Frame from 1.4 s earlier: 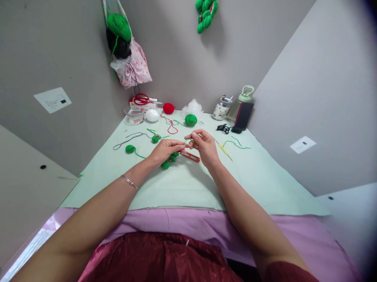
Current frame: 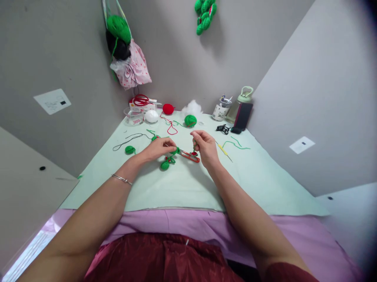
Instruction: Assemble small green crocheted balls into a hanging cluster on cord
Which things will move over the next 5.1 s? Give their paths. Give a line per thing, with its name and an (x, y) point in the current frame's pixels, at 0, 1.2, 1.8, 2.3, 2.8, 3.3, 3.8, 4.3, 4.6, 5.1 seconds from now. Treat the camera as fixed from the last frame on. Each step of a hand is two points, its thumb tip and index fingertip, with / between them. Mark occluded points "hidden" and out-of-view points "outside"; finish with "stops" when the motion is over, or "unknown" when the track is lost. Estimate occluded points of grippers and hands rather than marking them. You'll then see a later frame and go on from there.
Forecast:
green crocheted ball cluster: (169, 159) (176, 141) (182, 141) (181, 144) (177, 148) (175, 153) (175, 151) (177, 150) (181, 150) (181, 150)
left hand: (178, 150)/(177, 149) (172, 134)/(174, 132) (177, 146)/(179, 144) (179, 141)/(179, 146) (178, 139)/(182, 141) (180, 144)/(180, 149) (179, 140)/(178, 149) (180, 143)/(183, 146) (181, 146)/(183, 146) (181, 141)/(182, 142)
right hand: (193, 133)/(192, 135) (181, 144)/(183, 145) (191, 135)/(191, 136) (189, 136)/(190, 136) (190, 135)/(191, 141) (181, 145)/(177, 146) (182, 145)/(183, 147) (188, 140)/(188, 140) (188, 140)/(188, 140) (181, 141)/(183, 144)

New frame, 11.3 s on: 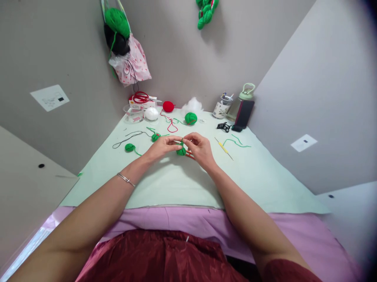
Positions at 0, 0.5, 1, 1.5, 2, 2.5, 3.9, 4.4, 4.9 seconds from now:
green crocheted ball cluster: (181, 150) (182, 150) (180, 152) (177, 153) (176, 156) (179, 155) (180, 152) (179, 149) (185, 146)
metal yarn needle: hidden hidden hidden hidden hidden (184, 142) (193, 137) (191, 137) (190, 134)
left hand: (184, 148)/(186, 141) (184, 146)/(185, 141) (183, 141)/(180, 146) (182, 140)/(177, 144) (184, 141)/(176, 145) (185, 145)/(183, 147) (185, 148)/(185, 144) (183, 140)/(181, 141) (182, 140)/(180, 140)
right hand: (183, 140)/(184, 143) (184, 140)/(185, 142) (188, 134)/(183, 134) (181, 143)/(181, 143) (177, 149)/(178, 150) (184, 139)/(185, 142) (194, 131)/(195, 134) (193, 132)/(195, 135) (191, 135)/(191, 132)

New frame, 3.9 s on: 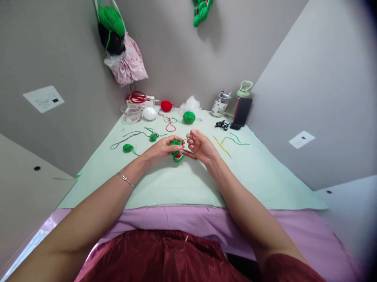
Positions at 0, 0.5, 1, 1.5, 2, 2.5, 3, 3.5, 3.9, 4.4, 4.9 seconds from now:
green crocheted ball cluster: (177, 151) (177, 149) (182, 145) (178, 146) (180, 145) (177, 146) (177, 147) (176, 147) (176, 147) (176, 152) (180, 146)
metal yarn needle: (190, 136) (188, 136) (187, 133) (188, 132) (186, 134) (184, 136) (183, 137) (185, 136) (183, 137) hidden hidden
left hand: (183, 147)/(183, 143) (180, 139)/(178, 140) (179, 140)/(177, 140) (178, 139)/(176, 139) (177, 135)/(175, 136) (176, 135)/(176, 135) (177, 136)/(177, 136) (177, 136)/(177, 136) (177, 136)/(176, 136) (179, 139)/(180, 141) (176, 136)/(181, 133)
right hand: (191, 130)/(193, 133) (190, 131)/(192, 134) (188, 134)/(189, 131) (189, 132)/(190, 130) (186, 134)/(186, 135) (185, 136)/(185, 138) (184, 137)/(184, 139) (186, 136)/(185, 138) (185, 138)/(183, 139) (180, 142)/(180, 143) (182, 138)/(181, 138)

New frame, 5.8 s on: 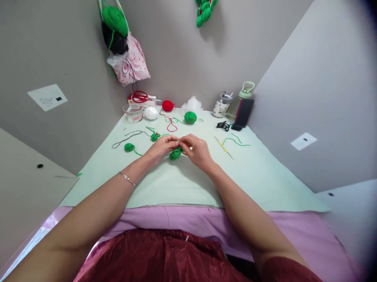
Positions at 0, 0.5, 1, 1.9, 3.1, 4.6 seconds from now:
metal yarn needle: hidden (180, 140) (182, 141) (192, 135) hidden hidden
left hand: (182, 144)/(181, 143) (181, 145)/(180, 144) (182, 146)/(180, 144) (188, 149)/(184, 152) (175, 135)/(173, 135) (177, 138)/(174, 136)
right hand: (181, 144)/(178, 145) (181, 141)/(180, 144) (181, 140)/(183, 142) (190, 132)/(196, 136) (180, 143)/(179, 145) (181, 143)/(179, 144)

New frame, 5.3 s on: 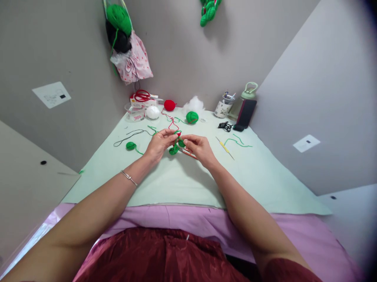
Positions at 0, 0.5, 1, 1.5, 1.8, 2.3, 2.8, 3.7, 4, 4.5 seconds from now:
green crocheted ball cluster: (177, 146) (178, 149) (177, 154) (177, 159) (177, 160) (175, 155) (173, 145) stops
red thread snips: (190, 154) (190, 154) (190, 154) (190, 154) (190, 154) (190, 154) (188, 147) (192, 131) (188, 137) (190, 137)
metal yarn needle: hidden hidden (184, 141) (190, 138) (192, 138) (207, 138) stops
left hand: (179, 136)/(175, 134) (183, 140)/(179, 138) (186, 143)/(184, 146) (188, 147)/(186, 149) (188, 150)/(186, 152) (184, 142)/(180, 142) (177, 134)/(173, 131) (182, 138)/(180, 139) (183, 141)/(181, 142) (178, 135)/(176, 136)
right hand: (184, 142)/(180, 140) (182, 141)/(183, 140) (185, 140)/(185, 142) (191, 134)/(194, 137) (191, 135)/(195, 138) (223, 138)/(220, 138) (189, 150)/(187, 151) (188, 140)/(191, 148) (186, 142)/(188, 150) (187, 139)/(187, 146)

